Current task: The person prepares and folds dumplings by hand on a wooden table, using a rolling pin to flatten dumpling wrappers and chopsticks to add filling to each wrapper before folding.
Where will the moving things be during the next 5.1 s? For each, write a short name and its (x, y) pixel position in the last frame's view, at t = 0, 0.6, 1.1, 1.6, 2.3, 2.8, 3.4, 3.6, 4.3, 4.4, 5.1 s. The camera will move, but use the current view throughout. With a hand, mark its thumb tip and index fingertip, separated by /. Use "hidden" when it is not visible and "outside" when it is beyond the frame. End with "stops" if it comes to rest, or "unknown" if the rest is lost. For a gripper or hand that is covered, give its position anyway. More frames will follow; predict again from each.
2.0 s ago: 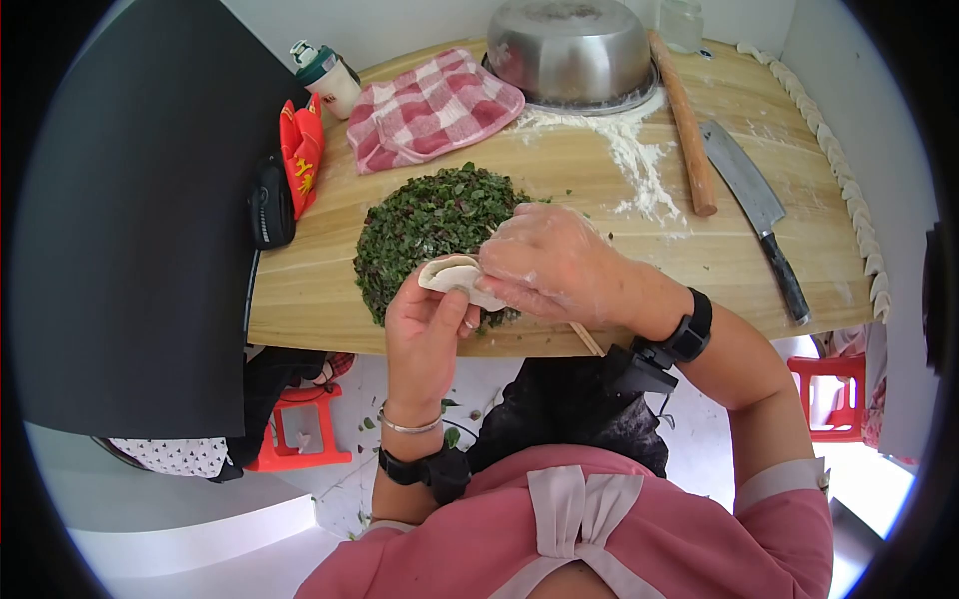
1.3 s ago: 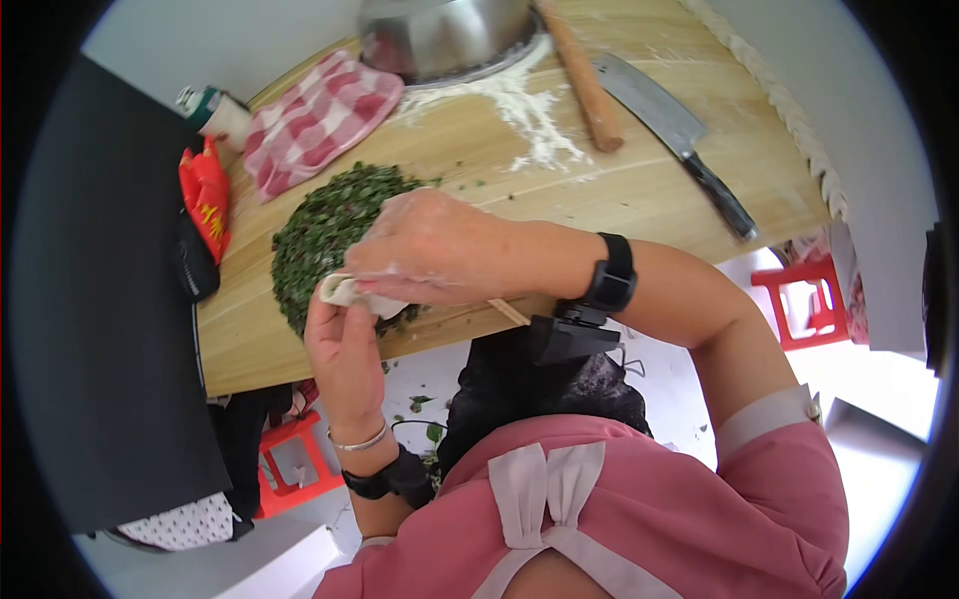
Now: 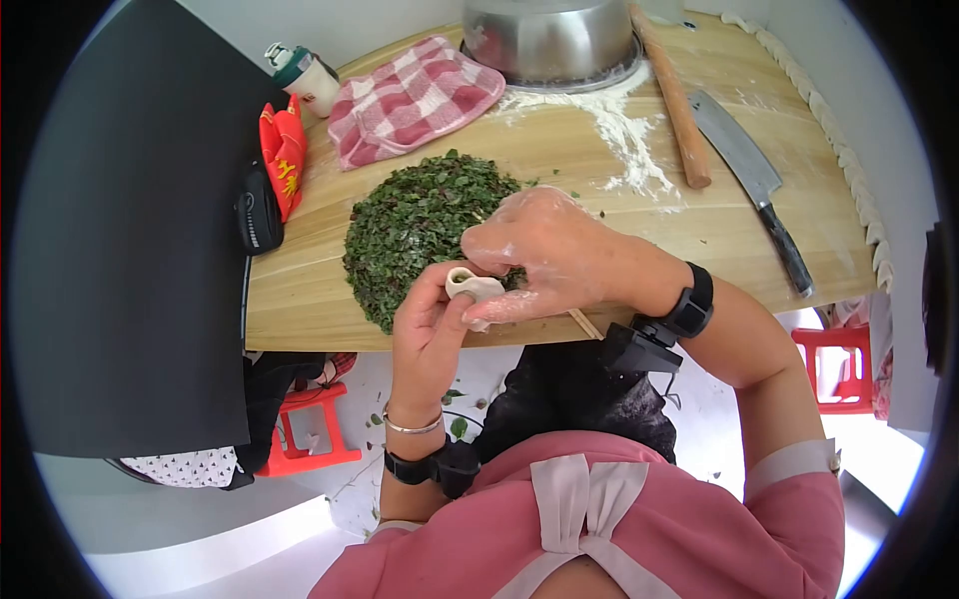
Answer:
folded white dumpling: (475, 291) (497, 312) (500, 312) (496, 313) (476, 294) (457, 279) (447, 281) (449, 283) (451, 283) (453, 283) (442, 277)
left hand: (467, 296)/(474, 270) (490, 304)/(493, 269) (482, 297)/(498, 271) (478, 292)/(491, 272) (454, 278)/(474, 255) (450, 274)/(465, 251) (441, 272)/(441, 258) (455, 281)/(459, 268) (447, 278)/(463, 269) (438, 278)/(462, 270) (407, 269)/(450, 260)
right hand: (478, 320)/(514, 270) (475, 292)/(499, 274) (473, 271)/(497, 261) (470, 279)/(492, 266) (468, 257)/(490, 254) (467, 262)/(484, 257) (468, 271)/(484, 264) (467, 271)/(487, 263) (471, 270)/(495, 260) (467, 272)/(490, 264) (469, 256)/(486, 253)

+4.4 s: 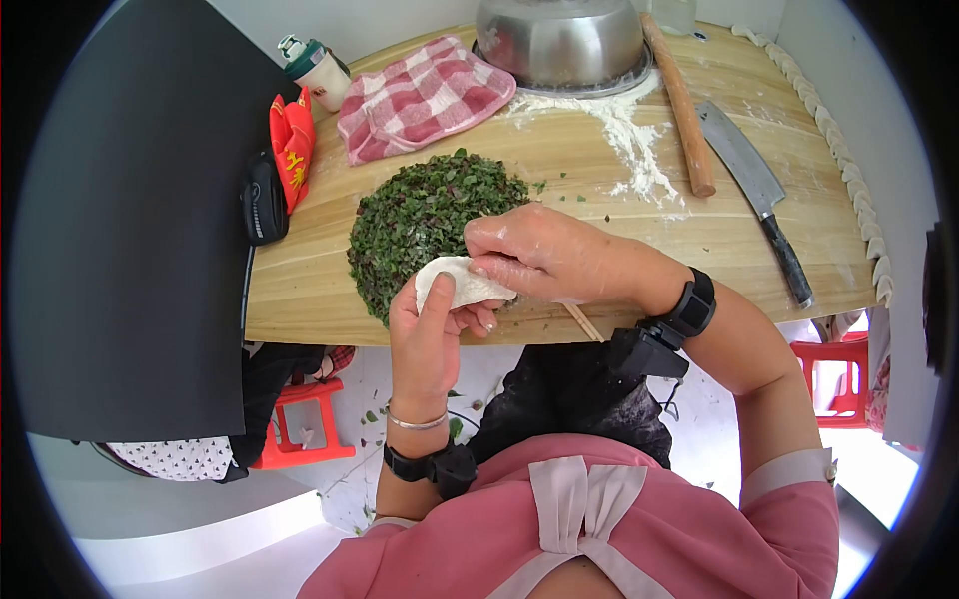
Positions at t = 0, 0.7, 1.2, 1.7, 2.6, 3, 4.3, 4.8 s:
folded white dumpling: (460, 280) (451, 273) (448, 258) (452, 259) (462, 255) (447, 231) hidden hidden
left hand: (444, 274)/(468, 267) (414, 264)/(457, 257) (456, 273)/(446, 247) (444, 268)/(431, 238) (455, 272)/(459, 297) (430, 302)/(455, 322) unknown
right hand: (474, 269)/(497, 263) (476, 254)/(493, 252) (476, 244)/(498, 240) (483, 273)/(476, 248) (500, 259)/(484, 234) (592, 264)/(596, 216) unknown

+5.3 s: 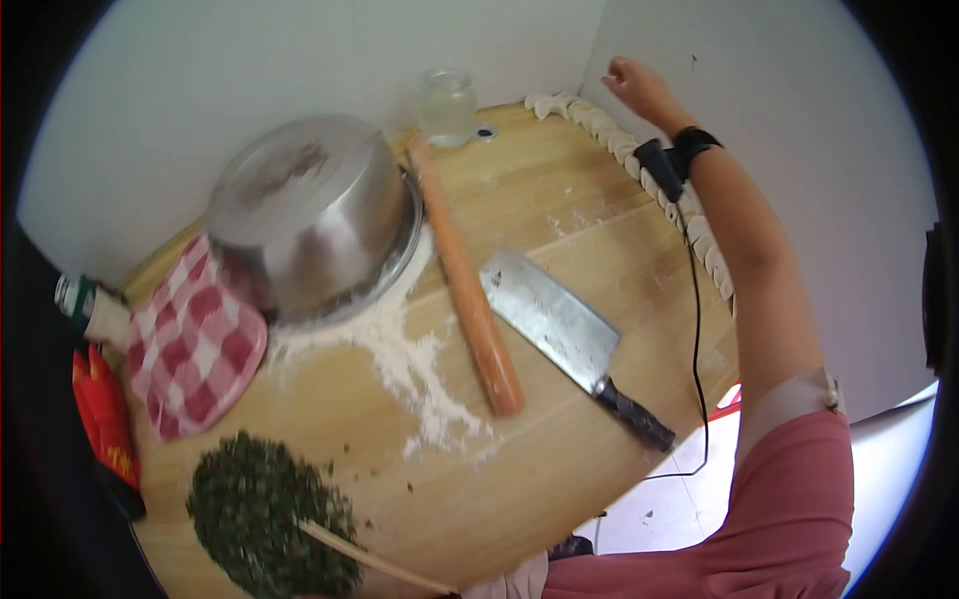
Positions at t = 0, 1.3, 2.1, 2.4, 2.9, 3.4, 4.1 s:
red and white checkered towel: (195, 344) (195, 344) (165, 344) (168, 288) (153, 259) (154, 258) (167, 248)
left hand: outside outside (123, 451)/(129, 460) (145, 393)/(147, 374) (167, 355)/(157, 339) (167, 349)/(157, 330) (191, 303)/(190, 296)
right hand: (605, 78)/(616, 74) (377, 501)/(385, 488) (152, 387)/(163, 377) (118, 272)/(130, 274) (87, 242)/(97, 230) (91, 244)/(101, 227) (124, 248)/(129, 226)

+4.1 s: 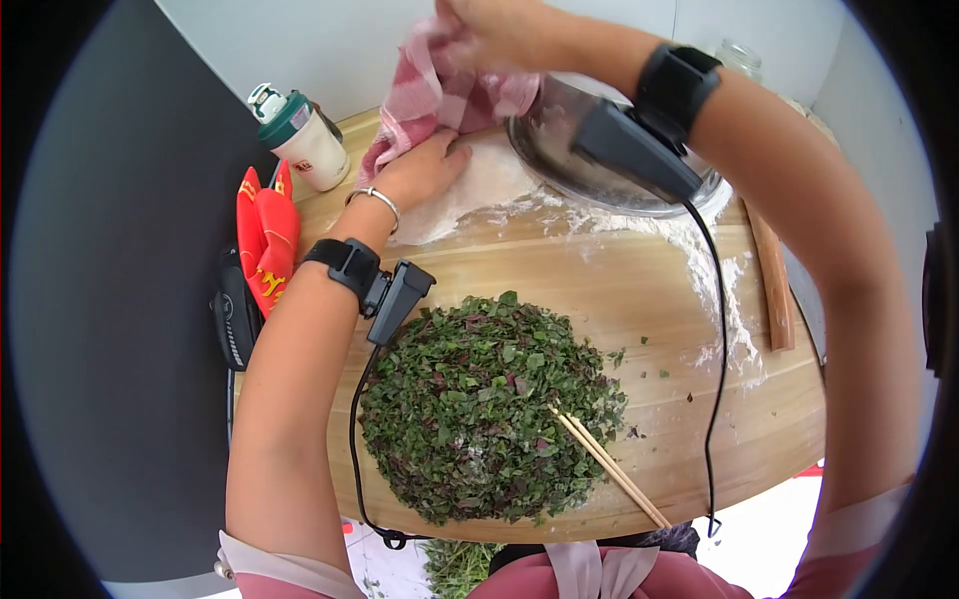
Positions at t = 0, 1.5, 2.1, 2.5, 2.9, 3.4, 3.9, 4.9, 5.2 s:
red and white checkered towel: (442, 87) (475, 144) (473, 58) (487, 60) (489, 47) (471, 122) (399, 131) (427, 174) (428, 183)
stack of dumpling wrappers: (487, 172) (463, 191) (492, 170) (498, 170) (471, 105) (499, 257) stops
left hand: (466, 147)/(451, 145) (464, 127)/(452, 122) (494, 139)/(460, 136) (496, 158)/(485, 139) (462, 141)/(448, 106) (442, 114)/(443, 115) (315, 161)/(340, 132) (420, 218)/(411, 213) (434, 259)/(422, 252)
right hand: (445, 40)/(456, 24) (569, 187)/(570, 178) outside outside (512, 12)/(520, 14) (486, 88)/(514, 81) (502, 110)/(477, 95) (518, 219)/(516, 212) (545, 204)/(521, 197)

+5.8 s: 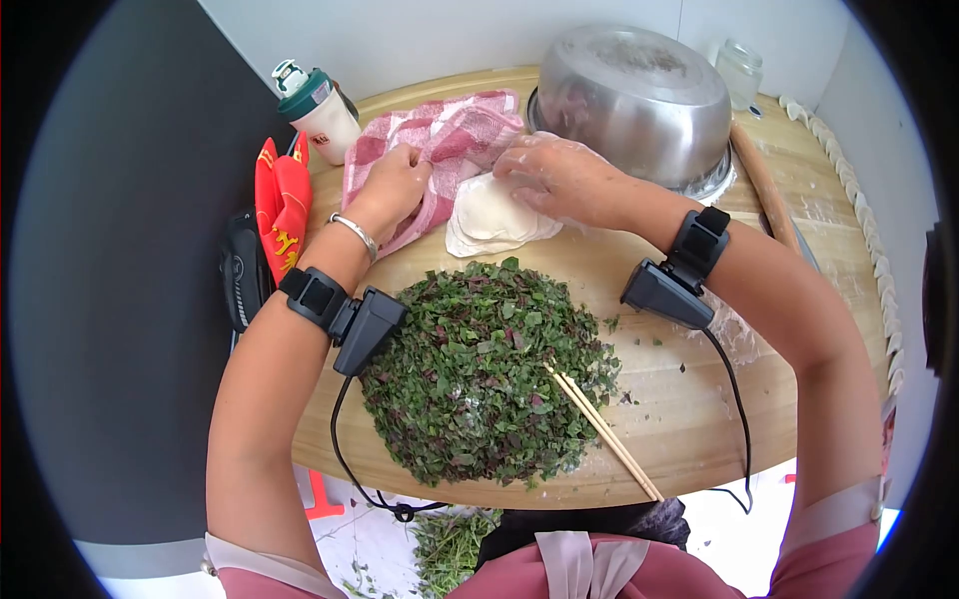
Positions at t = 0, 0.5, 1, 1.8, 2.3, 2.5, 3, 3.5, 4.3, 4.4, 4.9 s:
round dumpling wrapper: hidden (499, 211) (499, 216) (534, 164) (548, 203) (563, 233) (659, 442) (767, 404) (789, 403) (766, 417) (716, 412)
round dumpling wrapper: hidden hidden hidden hidden hidden hidden hidden (711, 402) (722, 444) stops
left hand: (429, 164)/(421, 170) (448, 175)/(444, 177) (451, 189)/(451, 166) (472, 188)/(470, 179) (526, 236)/(537, 200) (516, 278)/(533, 204) (652, 452)/(652, 386) (731, 435)/(741, 384) (766, 434)/(761, 399) (748, 438)/(745, 405) (616, 411)/(636, 399)
right hand: (521, 189)/(506, 176) (496, 194)/(489, 179) (498, 199)/(494, 187) (535, 130)/(533, 127) (543, 147)/(541, 144) (591, 158)/(590, 152) (713, 358)/(714, 338) (789, 383)/(779, 381) (821, 384)/(816, 363) (802, 402)/(792, 376) (749, 397)/(742, 375)

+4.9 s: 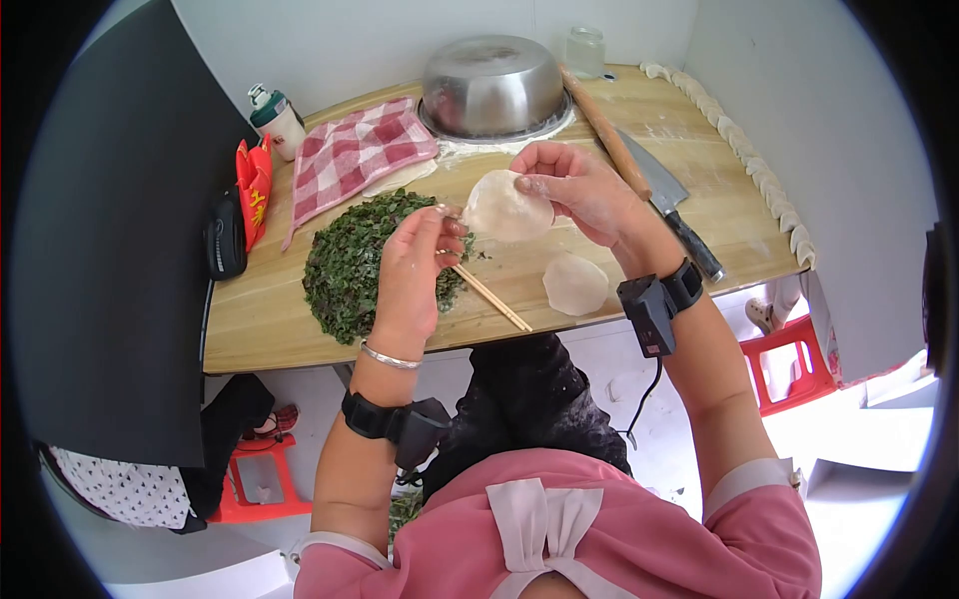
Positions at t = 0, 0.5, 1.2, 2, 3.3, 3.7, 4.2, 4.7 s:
round dumpling wrapper: (508, 207) (436, 243) (340, 278) (378, 292) (385, 265) (400, 244) (512, 141) (504, 149)
pair of wooden chopsticks: (489, 295) (489, 295) (468, 266) (506, 268) stops
pinch of chopped greens: hidden hidden hidden (434, 244) (386, 261) (406, 244) (514, 141) (508, 148)
left hand: (435, 211)/(456, 215) (390, 234)/(431, 215) (326, 292)/(327, 259) (348, 297)/(364, 266) (343, 266)/(383, 231) (355, 242)/(393, 214) (470, 119)/(513, 113) (462, 129)/(505, 121)
right hand: (516, 182)/(514, 178) (490, 184)/(487, 187) (477, 284)/(480, 266) (438, 253)/(438, 238) (404, 256)/(407, 249) (460, 195)/(450, 193) (550, 137)/(546, 131) (545, 157)/(533, 131)

